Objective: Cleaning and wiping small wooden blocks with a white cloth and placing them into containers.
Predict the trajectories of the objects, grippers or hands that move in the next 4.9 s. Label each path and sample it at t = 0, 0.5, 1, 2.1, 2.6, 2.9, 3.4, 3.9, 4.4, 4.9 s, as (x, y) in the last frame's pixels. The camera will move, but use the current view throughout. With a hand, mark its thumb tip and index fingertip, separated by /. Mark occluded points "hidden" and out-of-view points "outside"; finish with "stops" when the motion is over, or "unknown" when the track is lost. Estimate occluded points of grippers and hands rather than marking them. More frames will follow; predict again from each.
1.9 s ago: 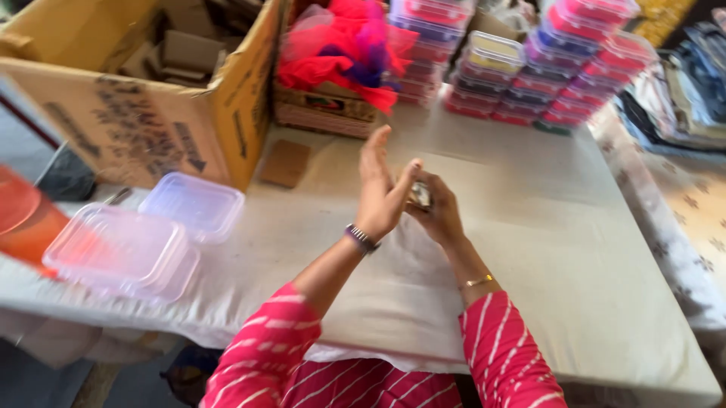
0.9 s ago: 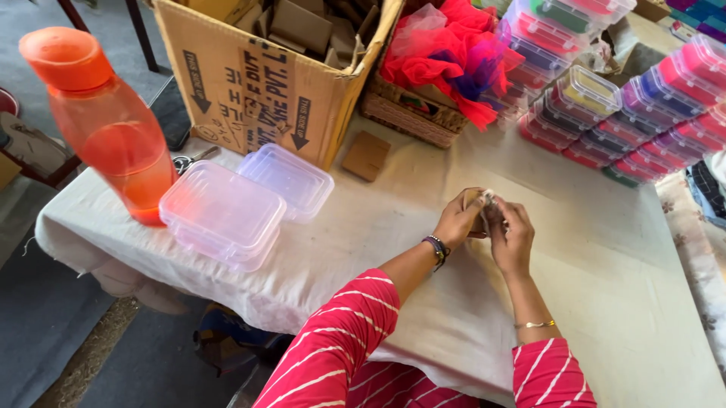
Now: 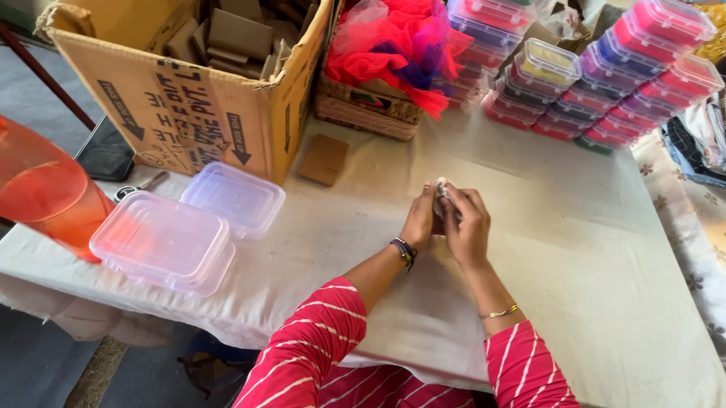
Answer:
brown slotted wooden block: (438, 215) (434, 215) (441, 209) (439, 201) (435, 202) (436, 193) (442, 190) (437, 187) (447, 195) (438, 195)
small white cloth: (442, 193) (441, 194) (455, 190) (464, 187) (461, 187) (422, 200) (421, 203) (417, 205) (438, 196) (434, 202)
left hand: (426, 183)/(450, 197) (426, 181)/(451, 193) (425, 180)/(446, 190) (418, 172)/(435, 182) (414, 174)/(432, 184) (400, 171)/(423, 173) (406, 170)/(438, 173) (401, 171)/(433, 172) (425, 182)/(443, 181) (411, 174)/(434, 178)
right hand: (445, 201)/(445, 184) (439, 204)/(439, 190) (450, 199)/(454, 185) (467, 192)/(470, 177) (462, 194)/(464, 180) (429, 213)/(427, 196) (426, 215)/(424, 198) (424, 218)/(424, 201) (445, 207)/(445, 191) (440, 210)/(439, 197)

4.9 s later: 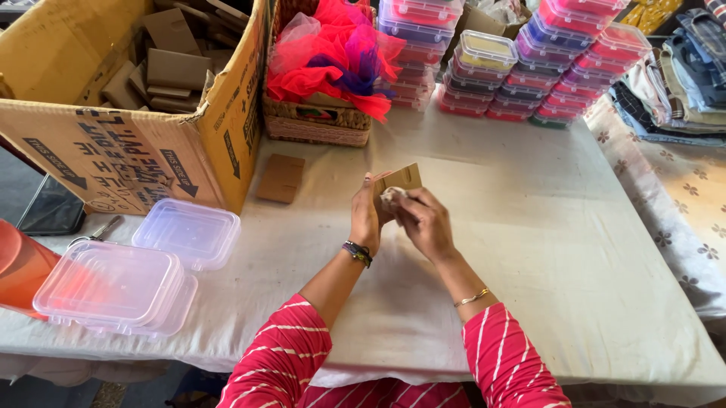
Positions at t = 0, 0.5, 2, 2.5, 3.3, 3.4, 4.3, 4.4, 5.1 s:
brown slotted wooden block: (397, 189) (390, 189) (414, 200) (413, 192) (402, 198) (399, 193) (410, 207) (401, 204) (389, 188)
small white cloth: (392, 197) (412, 185) (395, 199) (400, 196) (405, 193) (395, 200) (433, 180) (425, 183) (412, 189)
left hand: (366, 174)/(392, 173) (361, 170)/(389, 169) (374, 180)/(411, 181) (381, 177)/(404, 174) (379, 180)/(404, 179) (373, 177)/(398, 178) (384, 186)/(407, 187) (378, 182)/(402, 182) (362, 175)/(384, 165)
right hand: (400, 204)/(397, 191) (416, 192)/(414, 179) (395, 210)/(392, 198) (402, 209)/(399, 195) (409, 200)/(407, 190) (402, 207)/(397, 196) (431, 183)/(434, 175) (424, 187)/(427, 180) (410, 202)/(406, 191)

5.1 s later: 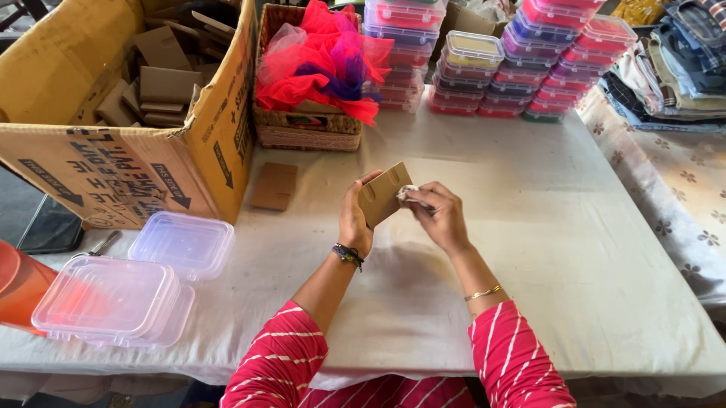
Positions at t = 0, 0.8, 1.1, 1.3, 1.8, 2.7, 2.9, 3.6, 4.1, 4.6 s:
brown slotted wooden block: (383, 194) (398, 188) (412, 198) (397, 189) (409, 196) (397, 219) (394, 219) (396, 206) (381, 199) (396, 196)
small white cloth: (406, 194) (384, 214) (392, 201) (379, 213) (385, 207) (403, 194) (398, 193) (419, 184) (395, 201) (401, 197)
left hand: (356, 182)/(378, 171) (368, 183)/(393, 172) (369, 185)/(410, 183) (353, 181)/(396, 176) (366, 186)/(403, 184) (376, 185)/(401, 199) (382, 187)/(397, 208) (379, 184)/(398, 191) (355, 177)/(378, 183) (387, 189)/(394, 196)
right hand: (404, 207)/(399, 197) (388, 222)/(383, 213) (397, 210)/(391, 198) (386, 221)/(381, 209) (391, 216)/(386, 204) (406, 205)/(401, 193) (403, 203)/(399, 193) (420, 194)/(419, 185) (396, 218)/(392, 210) (398, 219)/(393, 213)

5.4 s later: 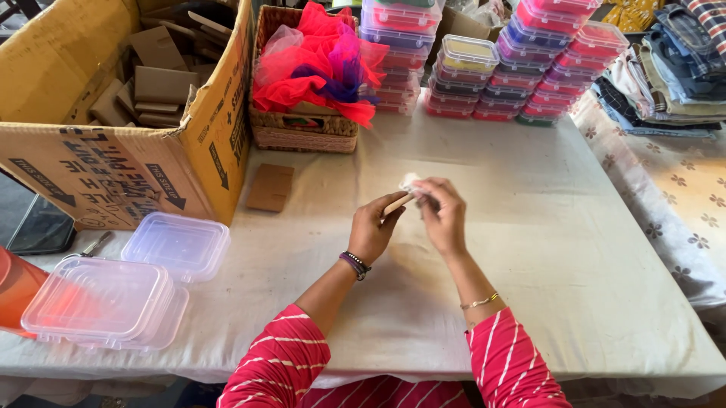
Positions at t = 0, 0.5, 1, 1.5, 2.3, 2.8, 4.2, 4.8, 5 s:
brown slotted wooden block: (397, 204) (396, 205) (392, 207) (392, 208) (381, 191) (387, 197) (397, 209) stops
small white cloth: (411, 184) (409, 183) (398, 189) (400, 192) (417, 215) (414, 174) (402, 199) (417, 176) (398, 186)
left hand: (402, 210)/(404, 193) (403, 209)/(403, 197) (401, 209)/(401, 200) (402, 208)/(401, 199) (376, 184)/(364, 173) (379, 187)/(367, 179) (401, 212)/(401, 211) (387, 193)/(400, 188) (383, 194)/(401, 189)

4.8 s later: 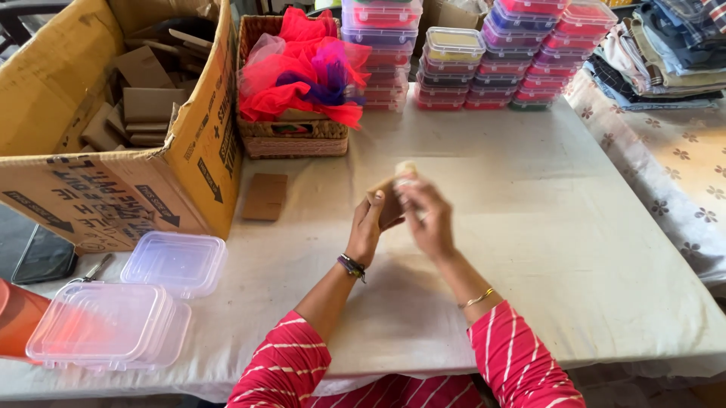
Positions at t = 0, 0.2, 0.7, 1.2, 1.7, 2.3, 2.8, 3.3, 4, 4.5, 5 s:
small white cloth: (406, 176) (388, 187) (391, 195) (405, 200) (404, 196) (412, 189) (416, 184) (396, 187) (379, 191) (373, 194) (378, 198)
left hand: (379, 195)/(392, 189) (375, 196)/(393, 190) (398, 217)/(402, 202) (394, 214)/(400, 197) (375, 192)/(400, 199) (373, 192)/(401, 195) (370, 192)/(400, 194) (381, 196)/(401, 196) (367, 192)/(383, 189) (371, 194)/(379, 182) (368, 195)/(398, 191)
right hand: (407, 196)/(400, 185) (402, 200)/(392, 185) (401, 205)/(394, 191) (400, 207)/(400, 187) (407, 205)/(400, 184) (418, 200)/(410, 182) (418, 195)/(413, 177) (412, 198)/(402, 178) (392, 209)/(382, 191) (394, 213)/(384, 186) (386, 217)/(381, 190)

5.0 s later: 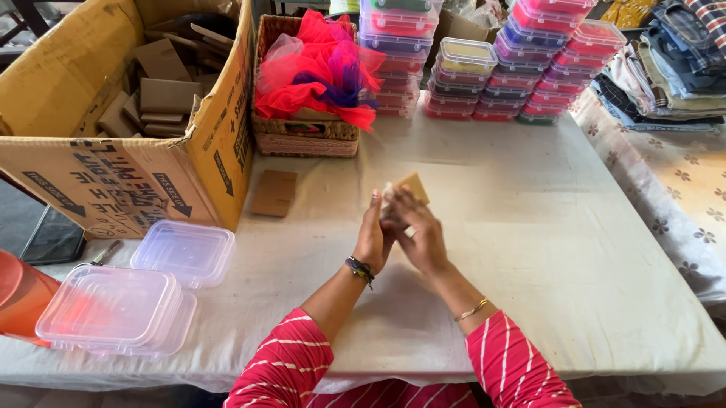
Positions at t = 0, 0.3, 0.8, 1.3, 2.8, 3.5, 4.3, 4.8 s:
brown slotted wooden block: (406, 196) (408, 216) (411, 221) (409, 225) (381, 210) (373, 207) (401, 232) (399, 237)
small white cloth: (389, 198) (420, 190) (416, 183) (410, 187) (392, 194) (365, 213) (401, 195) (394, 201)
left hand: (380, 195)/(408, 193) (389, 202)/(412, 199) (395, 207)/(410, 195) (403, 207)/(402, 191) (388, 198)/(391, 193) (342, 192)/(374, 186) (376, 195)/(406, 189) (372, 200)/(401, 192)
right hand: (396, 217)/(393, 190) (423, 199)/(416, 179) (421, 198)/(416, 176) (413, 201)/(411, 181) (400, 212)/(396, 191) (377, 235)/(368, 209) (405, 212)/(404, 184) (399, 217)/(395, 188)

